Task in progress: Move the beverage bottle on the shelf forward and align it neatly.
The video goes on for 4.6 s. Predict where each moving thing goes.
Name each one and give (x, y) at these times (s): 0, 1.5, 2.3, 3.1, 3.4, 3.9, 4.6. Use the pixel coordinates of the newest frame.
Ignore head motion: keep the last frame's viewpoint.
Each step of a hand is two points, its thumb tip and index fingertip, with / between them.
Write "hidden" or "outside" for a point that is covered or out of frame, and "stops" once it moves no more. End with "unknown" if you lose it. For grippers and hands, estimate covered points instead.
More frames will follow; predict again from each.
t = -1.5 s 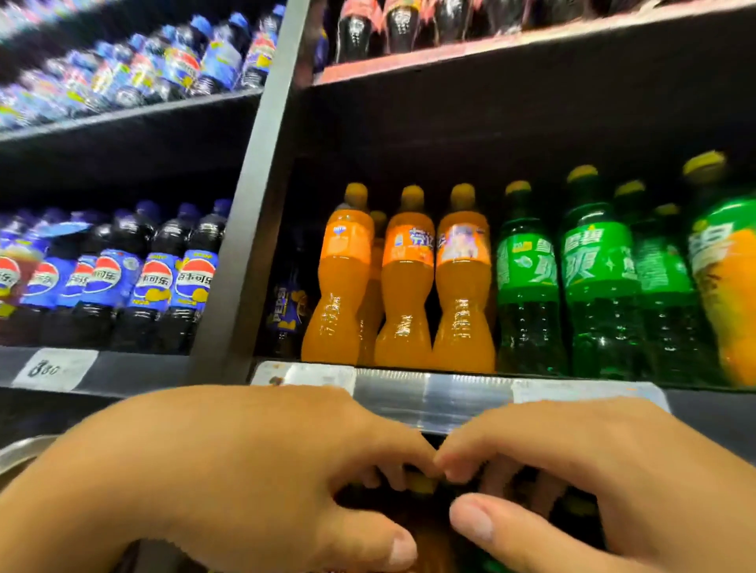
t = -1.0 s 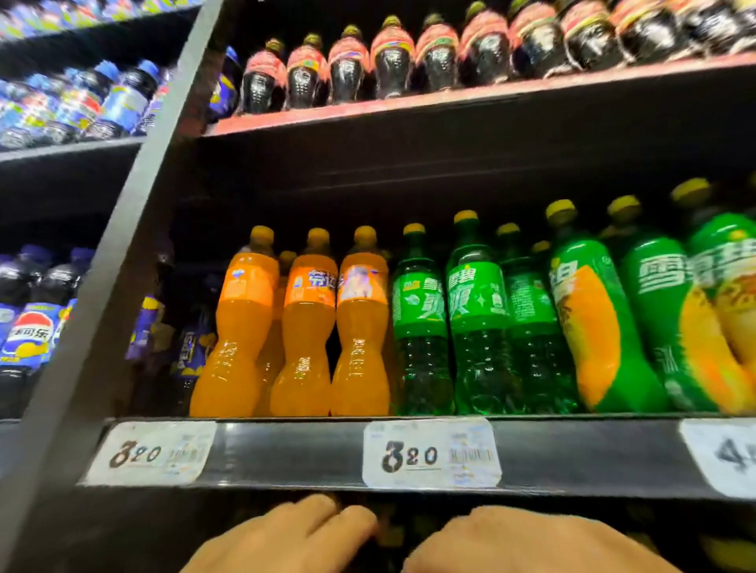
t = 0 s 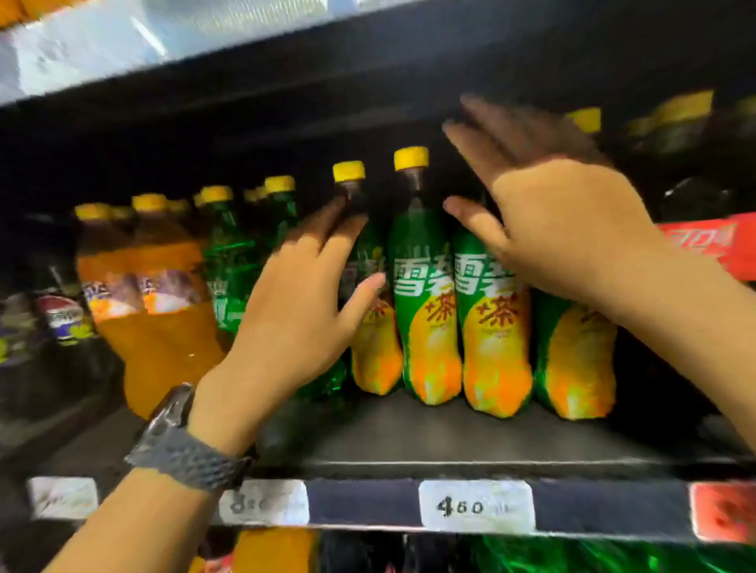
green and yellow Sprite tea bottle: (373, 319) (373, 319) (373, 319) (373, 319) (373, 319) (373, 319) (360, 308)
green and yellow Sprite tea bottle: (493, 313) (493, 313) (493, 313) (491, 294) (492, 305) stops
green and yellow Sprite tea bottle: (576, 343) (576, 343) (576, 343) (568, 294) (572, 304) (573, 325) (573, 325)
left hand: (378, 275)/(355, 222) (477, 426)/(449, 347) (484, 351)/(464, 296) (504, 153)/(481, 135) (506, 145)/(489, 137) (387, 162)/(387, 111) (360, 171)/(359, 159)
right hand: (453, 196)/(461, 115) (544, 420)/(576, 333) (592, 406)/(571, 339) (552, 137)/(577, 108) (554, 135)/(572, 114) (425, 147)/(426, 88) (391, 164)/(403, 155)

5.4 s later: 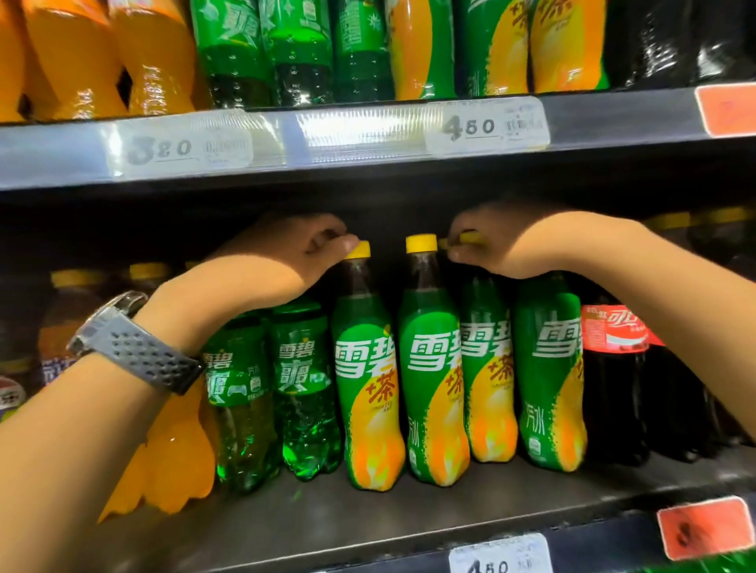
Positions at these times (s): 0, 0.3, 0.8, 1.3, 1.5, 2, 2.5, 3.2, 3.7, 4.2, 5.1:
green and yellow Sprite tea bottle: (488, 360) (487, 361) (490, 386) stops
small green Sprite bottle: (306, 378) (299, 375) (283, 390) (275, 388) (286, 388) (293, 386) (308, 401) stops
small green Sprite bottle: (241, 390) (241, 390) (241, 390) (230, 386) (234, 384) (241, 395) (240, 408) stops
orange Fanta bottle: (177, 431) (177, 431) (177, 431) (177, 431) (177, 431) (177, 431) (170, 394) (172, 398) (172, 396) (168, 423) (168, 423)
orange Fanta bottle: (71, 319) (71, 319) (71, 319) (71, 319) (71, 319) (71, 319) (51, 418) (64, 420) (66, 456) (77, 451) (77, 451)
left hand: (353, 234)/(350, 234) (325, 263)/(313, 265) (320, 257)/(317, 261) (252, 244)/(257, 251) (247, 270)/(247, 264) (249, 255)/(248, 259) (105, 270)/(110, 257) (92, 271)/(84, 262) (89, 288)/(89, 283) (84, 300)/(64, 273) outside
right hand: (443, 247)/(449, 239) (447, 244)/(452, 245) (375, 209)/(376, 190) (249, 276)/(258, 255) (259, 273)/(272, 269) (240, 258)/(253, 259) (108, 276)/(139, 262) (107, 279)/(142, 271) (128, 279)/(162, 273) (129, 293)/(159, 257) outside

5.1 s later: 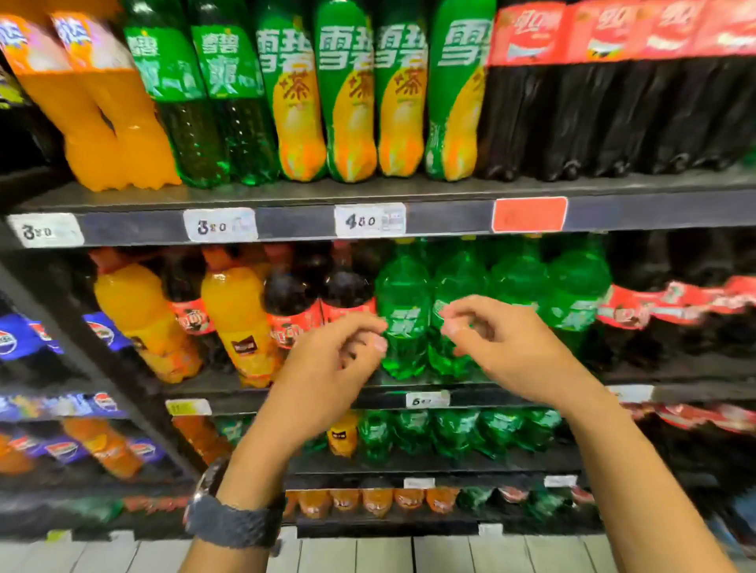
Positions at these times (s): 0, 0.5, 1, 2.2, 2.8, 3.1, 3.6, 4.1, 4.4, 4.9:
left hand: (380, 343)/(392, 332) (397, 519)/(406, 495) (416, 520)/(420, 480) unknown
right hand: (444, 327)/(437, 321) (508, 527)/(514, 535) (525, 532)/(521, 511) unknown

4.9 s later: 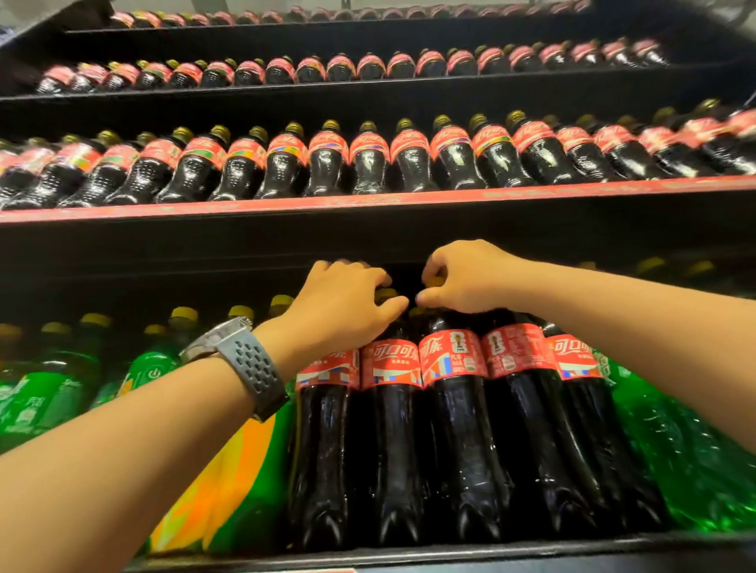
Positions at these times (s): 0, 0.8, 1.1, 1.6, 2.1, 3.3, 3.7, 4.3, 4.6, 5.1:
Coca-Cola bottle with red label: (462, 413) (467, 423) (466, 419) (478, 433) stops
Coca-Cola bottle with red label: (535, 408) (535, 413) (535, 409) (537, 411) (582, 335) stops
large green Sprite bottle: (679, 425) (679, 425) (679, 425) (670, 402) (682, 401) outside outside outside stops
large green Sprite bottle: (745, 366) (745, 366) (745, 366) (745, 366) (745, 366) outside (755, 394) outside stops
left hand: (406, 292)/(393, 272) (468, 295)/(442, 282) (474, 294)/(464, 261) (534, 296)/(498, 270) (595, 281)/(575, 244) (646, 291)/(605, 255) (633, 291)/(602, 257) (751, 298)/(650, 263) (727, 301)/(668, 260) (733, 301)/(668, 259)
right hand: (411, 293)/(420, 278) (462, 300)/(476, 280) (481, 294)/(476, 278) (569, 278)/(571, 270) (580, 284)/(575, 261) (653, 284)/(645, 255) (655, 283)/(650, 260) (712, 276)/(702, 253) (711, 288)/(698, 272) (717, 285)/(695, 273)

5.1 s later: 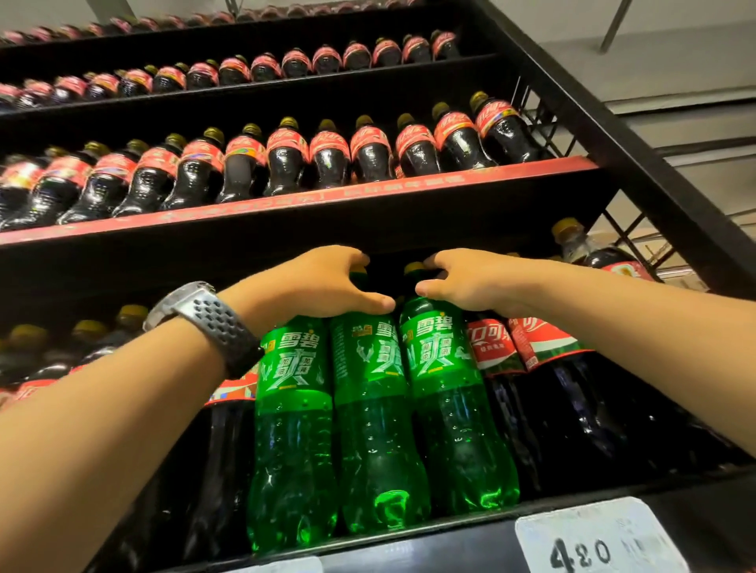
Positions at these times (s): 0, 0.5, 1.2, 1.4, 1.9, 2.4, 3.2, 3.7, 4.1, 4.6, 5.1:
large green Sprite bottle: (376, 408) (372, 406) (372, 439) (372, 439) (372, 439) (372, 439) (372, 439) hidden hidden hidden hidden
large Coca-Cola bottle with red label: (608, 266) (608, 266) (646, 338) (649, 336) (657, 341) (663, 329) (556, 262) hidden hidden hidden hidden
left hand: (397, 302)/(377, 261) (394, 313)/(378, 262) (462, 324)/(452, 269) (472, 329)/(461, 276) (421, 345)/(413, 289) (400, 338)/(391, 287) (204, 408)/(221, 357) outside outside outside outside
right hand: (410, 285)/(415, 271) (398, 293)/(428, 266) (557, 246)/(570, 218) (574, 271)/(579, 240) (565, 293)/(579, 239) (580, 274)/(594, 245) (306, 359)/(319, 314) outside outside outside outside

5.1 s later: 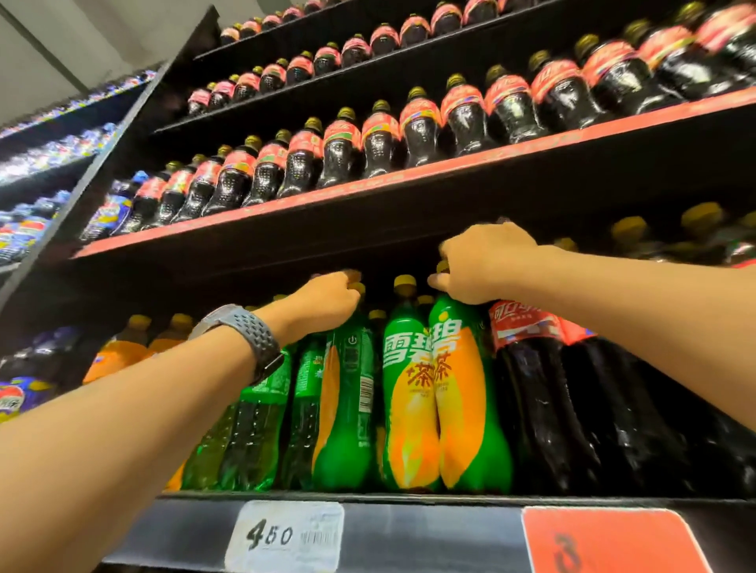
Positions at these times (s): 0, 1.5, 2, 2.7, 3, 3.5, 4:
small green Sprite bottle: (306, 402) (304, 401) (290, 395) (256, 401) (248, 403) (250, 404) (236, 408)
left hand: (355, 291)/(362, 280) (344, 304)/(337, 294) (320, 279)/(332, 277) (315, 279)/(328, 274) (285, 290)/(297, 275) (297, 292)/(289, 296) (292, 279)/(280, 297)
right hand: (424, 276)/(445, 256) (391, 281)/(406, 280) (389, 282)/(404, 277) (307, 265)/(314, 253) (302, 279)/(308, 275) (300, 282)/(321, 280) (288, 274)/(306, 270)

